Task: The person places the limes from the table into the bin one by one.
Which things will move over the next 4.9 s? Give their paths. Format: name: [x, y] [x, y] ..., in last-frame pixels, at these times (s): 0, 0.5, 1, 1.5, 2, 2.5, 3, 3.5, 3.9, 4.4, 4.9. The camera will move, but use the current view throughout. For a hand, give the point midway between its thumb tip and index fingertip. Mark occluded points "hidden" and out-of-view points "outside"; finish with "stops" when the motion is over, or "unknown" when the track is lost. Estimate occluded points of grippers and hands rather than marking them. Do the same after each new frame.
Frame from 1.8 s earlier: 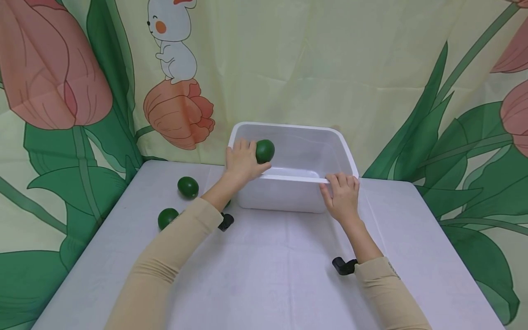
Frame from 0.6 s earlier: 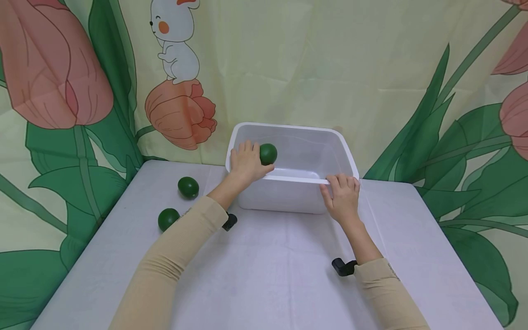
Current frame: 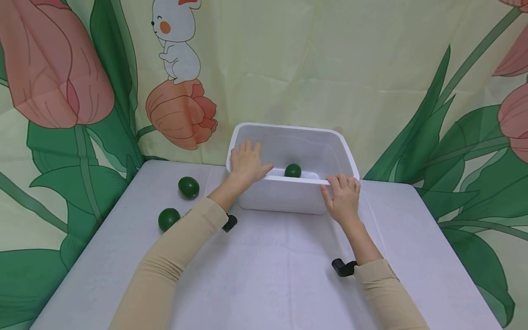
left hand: [268, 155] [264, 153] [255, 156] [243, 165] [234, 175] [219, 188] [196, 199] [185, 205] [177, 210] [172, 213] [168, 220]

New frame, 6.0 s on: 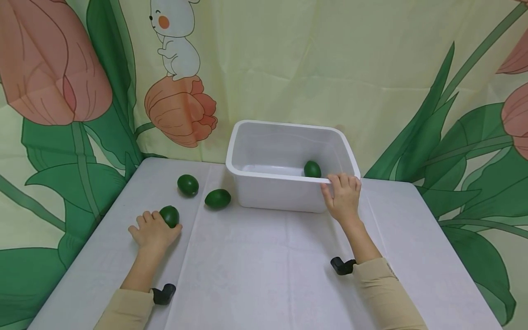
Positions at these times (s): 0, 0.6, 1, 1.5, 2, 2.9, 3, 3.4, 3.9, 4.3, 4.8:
green lime: [168, 216] [168, 217] [168, 216] [168, 217] [170, 213] [177, 204] [178, 203] [181, 198] [188, 188] [193, 180] [199, 175]
left hand: [167, 223] [166, 225] [166, 225] [166, 224] [169, 221] [176, 212] [178, 210] [180, 205] [188, 196] [193, 188] [199, 184]

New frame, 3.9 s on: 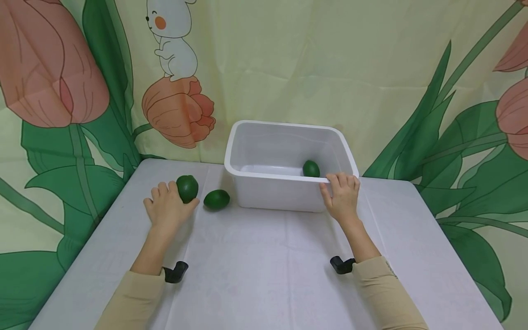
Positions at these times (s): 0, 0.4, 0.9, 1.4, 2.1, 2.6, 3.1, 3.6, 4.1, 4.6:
green lime: [187, 189] [192, 181] [197, 176] [205, 170] [212, 159] [218, 154] [228, 150] [237, 150] [246, 149] [251, 150]
left hand: [187, 197] [191, 189] [197, 185] [205, 177] [213, 167] [218, 159] [228, 157] [238, 157] [247, 155] [253, 155]

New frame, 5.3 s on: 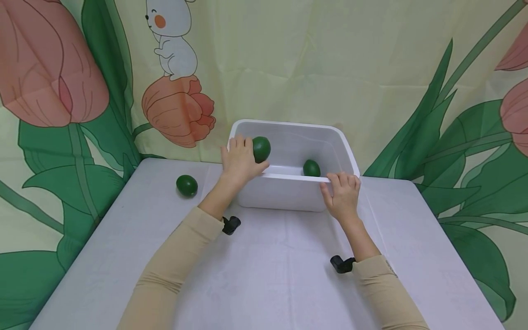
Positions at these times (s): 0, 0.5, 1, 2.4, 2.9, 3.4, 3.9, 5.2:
left hand: [261, 153] [265, 153] [266, 153] [262, 157] [261, 156] [256, 155] [249, 157] [229, 162]

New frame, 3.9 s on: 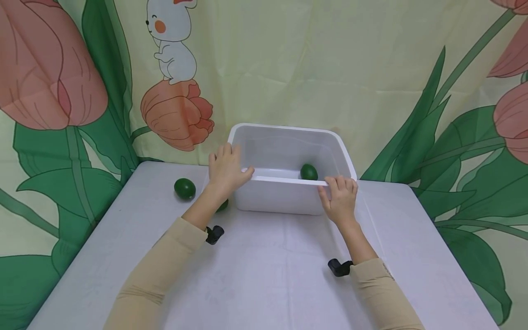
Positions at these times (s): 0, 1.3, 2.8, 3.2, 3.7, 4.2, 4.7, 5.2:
left hand: [248, 160] [227, 165] [214, 183] [213, 187] [214, 191] [214, 194] [214, 199] [214, 201]

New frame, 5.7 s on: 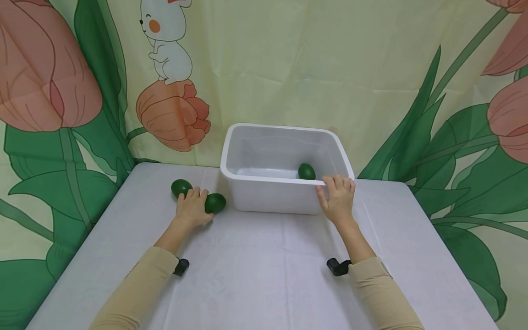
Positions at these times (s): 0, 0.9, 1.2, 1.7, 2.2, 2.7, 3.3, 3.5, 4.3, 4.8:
green lime: [214, 203] [215, 203] [215, 203] [215, 203] [215, 202] [216, 203] [212, 198] [210, 196] [206, 186] [204, 180]
left hand: [211, 204] [212, 204] [212, 205] [212, 205] [213, 205] [214, 205] [210, 200] [209, 198] [204, 190] [201, 184]

